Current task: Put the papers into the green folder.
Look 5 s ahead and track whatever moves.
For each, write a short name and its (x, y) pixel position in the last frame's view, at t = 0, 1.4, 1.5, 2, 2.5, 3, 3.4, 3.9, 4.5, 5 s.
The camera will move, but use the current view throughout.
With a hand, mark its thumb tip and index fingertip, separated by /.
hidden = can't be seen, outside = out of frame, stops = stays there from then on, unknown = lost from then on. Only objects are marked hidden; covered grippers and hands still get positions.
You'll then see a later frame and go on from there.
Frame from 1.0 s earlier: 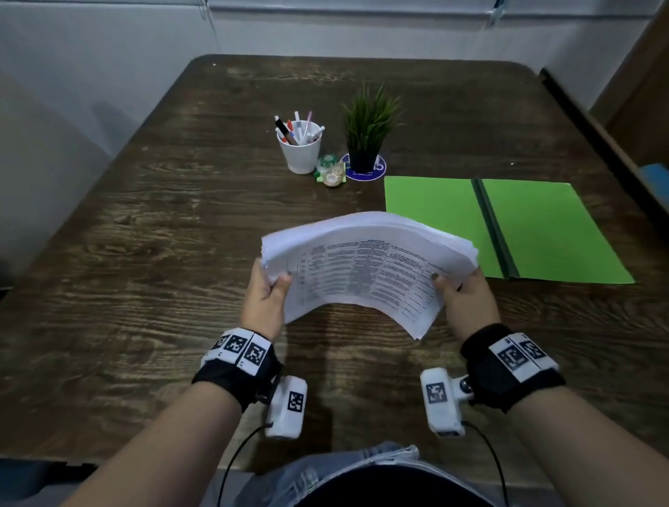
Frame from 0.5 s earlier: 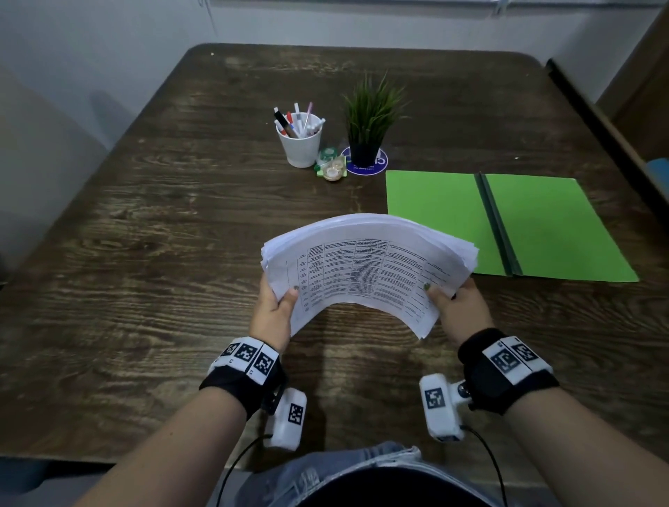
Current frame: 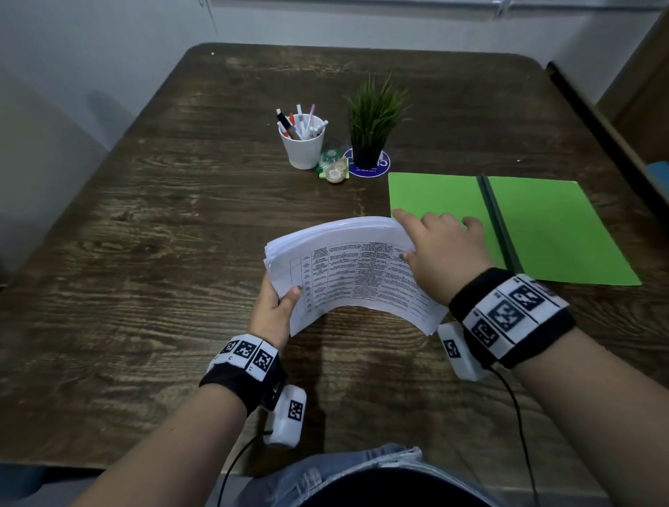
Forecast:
stack of printed papers: (358, 268) (491, 296) (502, 290) (514, 290) (506, 292) (456, 293) (411, 284) (385, 283) (375, 280) (397, 259)
green folder: (502, 227) (502, 227) (502, 227) (486, 208) (451, 227) (369, 262) (321, 270) (308, 266) (306, 264) (358, 256)
left hand: (297, 287)/(288, 263) (373, 246)/(376, 252) (391, 254)/(380, 260) (424, 266)/(388, 245) (385, 259)/(376, 247) (252, 273)/(255, 259) (215, 275)/(224, 256) (238, 250)/(255, 231) (280, 240)/(290, 232) (383, 285)/(373, 247)
right hand: (403, 245)/(397, 205) (540, 279)/(522, 279) (544, 273)/(531, 279) (552, 288)/(550, 279) (549, 292)/(540, 283) (495, 285)/(486, 282) (437, 267)/(443, 270) (416, 267)/(422, 268) (411, 262)/(425, 263) (391, 214)/(391, 200)

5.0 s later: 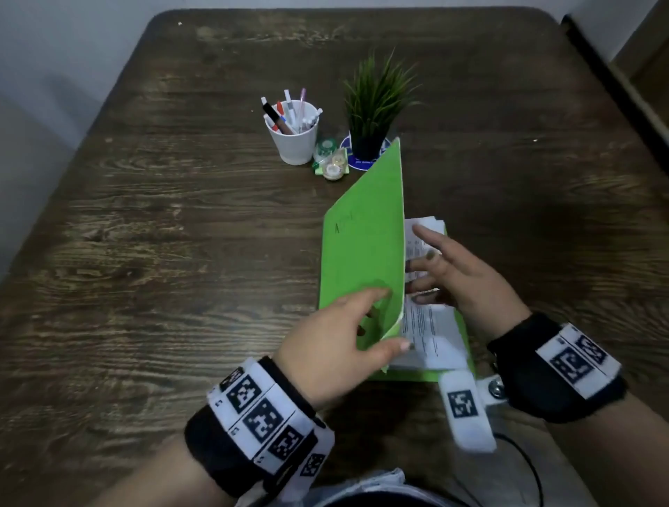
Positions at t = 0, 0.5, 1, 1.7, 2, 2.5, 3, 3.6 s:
green folder: (366, 267) (398, 292) (391, 292) (391, 290) (395, 292) (444, 265) (501, 218) (513, 213)
left hand: (412, 342)/(393, 284) (353, 318)/(347, 297) (329, 321)/(323, 301) (327, 313)/(324, 273) (339, 353)/(330, 295) (367, 319)/(374, 275) (432, 266)/(450, 237) (443, 257)/(462, 234)
right hand: (419, 256)/(411, 224) (452, 320)/(463, 281) (444, 299)/(454, 277) (446, 287)/(457, 263) (444, 326)/(438, 295) (437, 346)/(421, 302) (523, 290)/(499, 255) (540, 287)/(511, 250)

